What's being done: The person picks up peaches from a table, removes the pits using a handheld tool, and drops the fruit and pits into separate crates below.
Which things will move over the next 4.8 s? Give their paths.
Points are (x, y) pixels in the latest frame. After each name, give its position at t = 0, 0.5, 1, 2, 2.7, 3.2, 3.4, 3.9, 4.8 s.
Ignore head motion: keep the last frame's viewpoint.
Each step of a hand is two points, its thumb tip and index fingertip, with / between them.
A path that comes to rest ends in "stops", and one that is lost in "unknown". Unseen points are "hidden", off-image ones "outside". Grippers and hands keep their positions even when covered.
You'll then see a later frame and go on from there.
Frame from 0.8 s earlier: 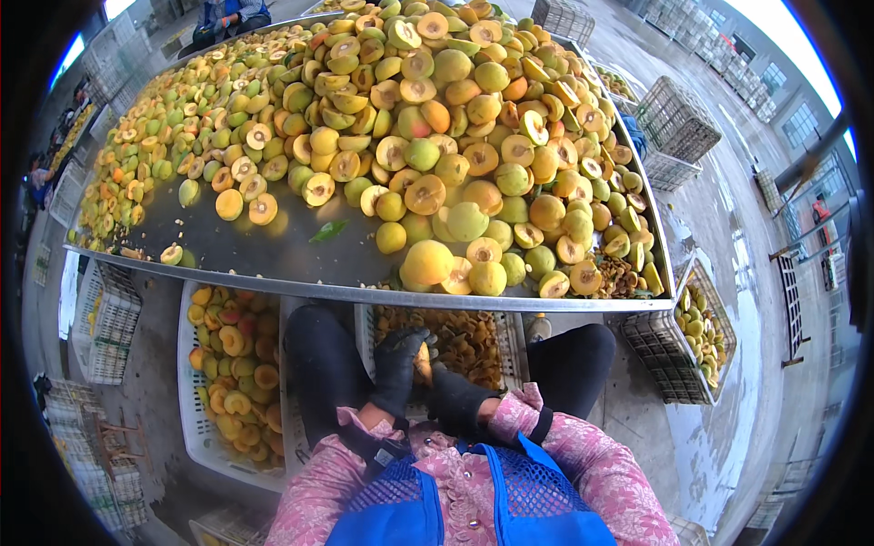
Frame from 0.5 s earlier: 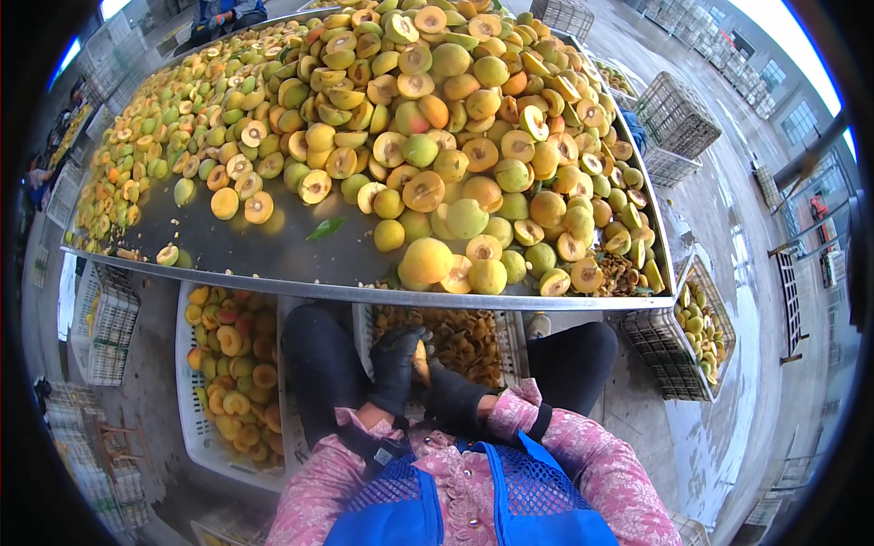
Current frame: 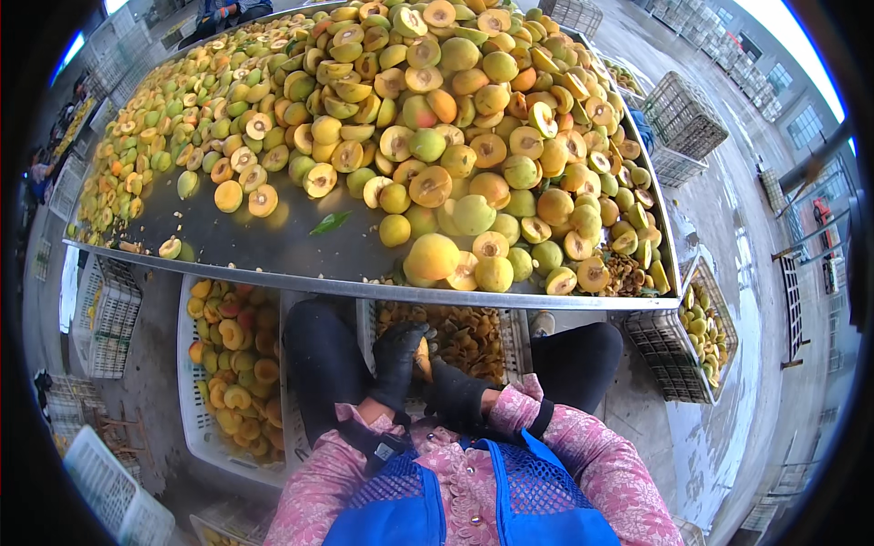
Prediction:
wooden-handled pitting tool: (425, 366) (425, 372) (420, 370) (424, 375) (424, 382) (427, 378) (452, 364) (474, 352) (486, 329)
yellow peach half: (422, 349) (422, 355) (421, 352) (422, 358) (424, 365) (419, 351) (408, 340) (223, 354) hidden
yellow peach half: (321, 180) (321, 180) (321, 180) (321, 180) (321, 180) (321, 180) (321, 180) (321, 180) (372, 270)
left hand: (415, 332)/(421, 326) (422, 335)/(429, 333) (416, 334)/(426, 332) (416, 338)/(432, 340) (421, 344)/(431, 345) (405, 329)/(426, 327) (399, 322)/(414, 317) (232, 346)/(216, 330) (370, 271)/(366, 247)
right hand: (422, 396)/(423, 382) (418, 395)/(422, 399) (409, 397)/(407, 392) (425, 419)/(415, 406) (421, 402)/(426, 393) (427, 409)/(418, 411) (451, 395)/(445, 392) (470, 391)/(470, 388) (468, 353)/(464, 345)

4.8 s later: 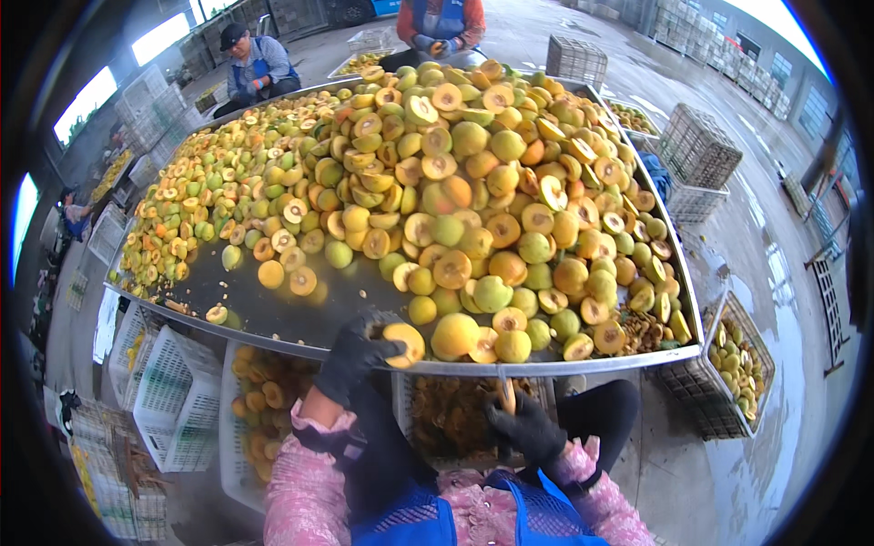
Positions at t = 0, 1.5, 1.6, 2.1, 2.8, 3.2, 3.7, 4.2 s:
wooden-handled pitting tool: (507, 393) (471, 422) (472, 423) (471, 431) (455, 441) (459, 439) (491, 419) (477, 421)
yellow peach half: (402, 344) (460, 422) (461, 423) (457, 423) (456, 425) (461, 420) (379, 413) hidden
left hand: (401, 345)/(398, 323) (450, 394)/(470, 396) (454, 397)/(471, 397) (453, 403)/(474, 401) (448, 403)/(461, 400) (451, 400)/(468, 397) (360, 387)/(377, 380) (314, 339)/(309, 329)
right hand: (490, 414)/(487, 407) (470, 453)/(461, 410) (469, 454)/(461, 410) (462, 468)/(455, 437) (452, 465)/(449, 459) (458, 460)/(459, 460) (481, 444)/(481, 445) (476, 443)/(476, 431)

